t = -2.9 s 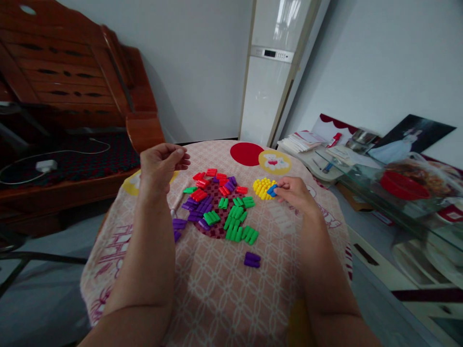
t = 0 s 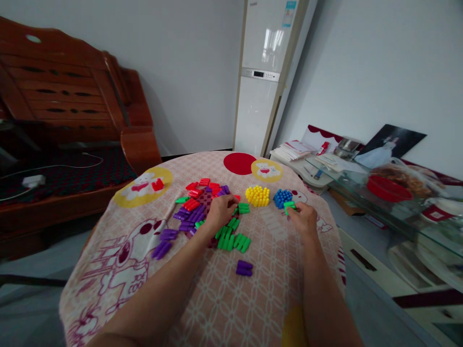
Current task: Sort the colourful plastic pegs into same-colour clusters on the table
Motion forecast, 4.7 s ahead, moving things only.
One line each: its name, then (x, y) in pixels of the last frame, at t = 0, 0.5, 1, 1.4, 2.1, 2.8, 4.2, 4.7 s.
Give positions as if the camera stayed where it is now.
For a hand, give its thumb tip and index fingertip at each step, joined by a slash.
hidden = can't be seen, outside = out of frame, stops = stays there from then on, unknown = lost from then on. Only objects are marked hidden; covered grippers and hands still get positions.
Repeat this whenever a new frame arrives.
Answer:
green peg block: (289, 206) (292, 209) (293, 210) (292, 214) (294, 216) (294, 216) hidden hidden
green peg block: (244, 208) (244, 208) (275, 210) (289, 213) (290, 215) (290, 215) hidden hidden
left hand: (235, 206)/(238, 205) (243, 214)/(245, 206) (274, 217)/(274, 209) (291, 218)/(288, 213) (265, 220)/(266, 212) (232, 215)/(235, 208) (281, 216)/(286, 210) (279, 217)/(284, 213)
right hand: (289, 208)/(291, 213) (293, 213)/(293, 215) (292, 214)/(294, 216) (294, 209)/(294, 215) (306, 204)/(298, 212) stops

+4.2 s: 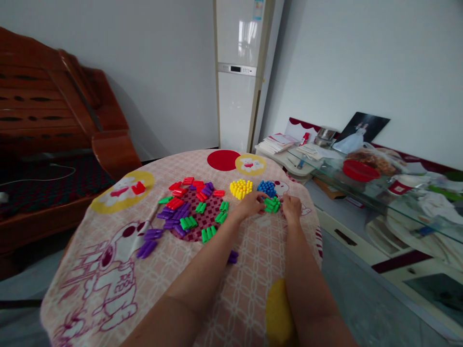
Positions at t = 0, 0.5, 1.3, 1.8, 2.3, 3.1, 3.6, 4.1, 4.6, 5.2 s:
green peg block: (226, 233) (226, 233) (226, 233) (226, 233) (226, 233) (233, 235) (262, 200) (269, 201) hidden hidden
left hand: (263, 206)/(268, 200) (262, 207)/(267, 203) (268, 213)/(271, 204) (233, 190)/(232, 183) (212, 203)/(213, 203) (228, 238)/(238, 230) (260, 203)/(263, 204) (266, 199)/(270, 198) (256, 201)/(260, 198) (210, 231)/(210, 229)

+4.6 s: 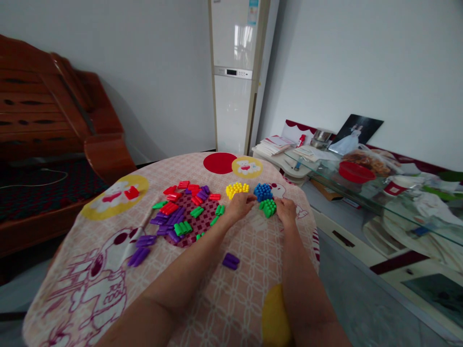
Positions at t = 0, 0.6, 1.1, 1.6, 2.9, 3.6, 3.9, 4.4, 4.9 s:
green peg block: (200, 236) (202, 242) (237, 217) (261, 208) hidden hidden hidden hidden hidden
green peg block: (160, 204) (160, 204) (160, 204) (160, 204) hidden (204, 192) (252, 218) (248, 225) (253, 205)
left hand: (253, 204)/(257, 201) (205, 236)/(205, 234) (236, 216)/(241, 211) (264, 216)/(261, 206) (168, 202)/(166, 202) (201, 188)/(205, 187) (252, 215)/(256, 214) (247, 226)/(251, 224) (255, 210)/(250, 207)
right hand: (277, 198)/(274, 206) (277, 198)/(275, 206) (277, 198)/(275, 206) (277, 199)/(275, 205) (277, 199)/(275, 207) (279, 198)/(275, 205) (280, 197)/(276, 203) (281, 197)/(276, 203) (255, 204)/(255, 205)

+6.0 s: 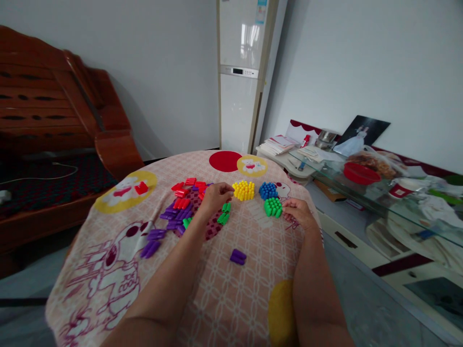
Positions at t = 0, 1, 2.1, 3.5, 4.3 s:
green peg block: (223, 219) (264, 215) hidden hidden hidden
green peg block: (205, 208) (205, 208) (205, 208) (205, 208) (217, 206)
left hand: (233, 195)/(233, 194) (261, 214)/(262, 213) (231, 204)/(228, 200) (215, 196)/(216, 194) (218, 207)/(218, 207)
right hand: (284, 209)/(284, 208) (286, 203)/(285, 206) (286, 203)/(285, 206) (285, 200)/(286, 206) (289, 198)/(288, 206)

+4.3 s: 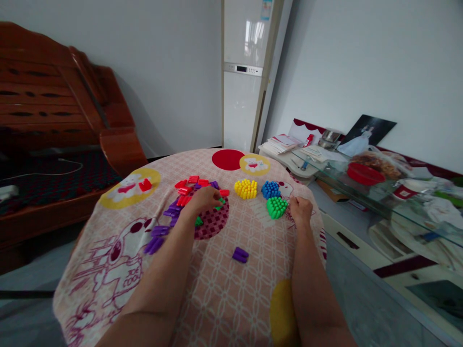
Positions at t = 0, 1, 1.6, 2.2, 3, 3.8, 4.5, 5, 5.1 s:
green peg block: (198, 222) (198, 222) (195, 228) (260, 218) (270, 213) hidden hidden hidden hidden
left hand: (220, 205)/(221, 205) (256, 204)/(263, 196) (198, 221)/(198, 217) (259, 209)/(258, 210) (271, 223)/(265, 209) unknown
right hand: (292, 197)/(290, 205) (292, 197)/(289, 205) (293, 197)/(288, 204) (293, 197)/(288, 205) (291, 197)/(288, 206) (291, 197)/(288, 205) (293, 197)/(288, 204) (248, 234)/(253, 239) (238, 262)/(242, 253)

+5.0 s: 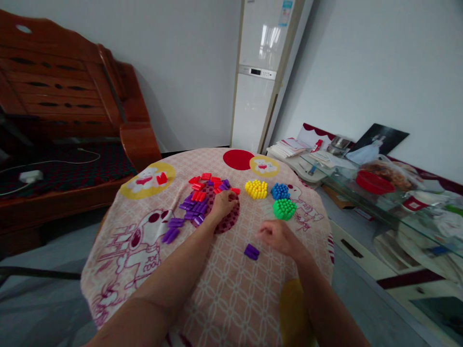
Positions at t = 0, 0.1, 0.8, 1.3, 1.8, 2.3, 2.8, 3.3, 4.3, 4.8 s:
purple peg block: (252, 252) (251, 253) (255, 211) (257, 211) (258, 208) (277, 199) (274, 198) (266, 203) stops
purple peg block: hidden hidden hidden (187, 207) (198, 186) (262, 204) (265, 204) (260, 201) (265, 202) (264, 202)
left hand: (235, 202)/(238, 198) (235, 202)/(238, 199) (231, 199)/(234, 193) (187, 201)/(187, 197) (199, 186)/(200, 184) (258, 203)/(260, 201) (262, 204)/(263, 202) (258, 205)/(264, 201) (267, 200)/(269, 201) (265, 199)/(268, 202)
right hand: (259, 232)/(263, 237) (248, 259)/(252, 251) (252, 213)/(256, 213) (253, 213)/(255, 213) (255, 210)/(255, 211) (278, 199)/(275, 200) (274, 200)/(274, 200) (266, 208)/(266, 207) (267, 209)/(266, 207) (268, 207)/(269, 203)

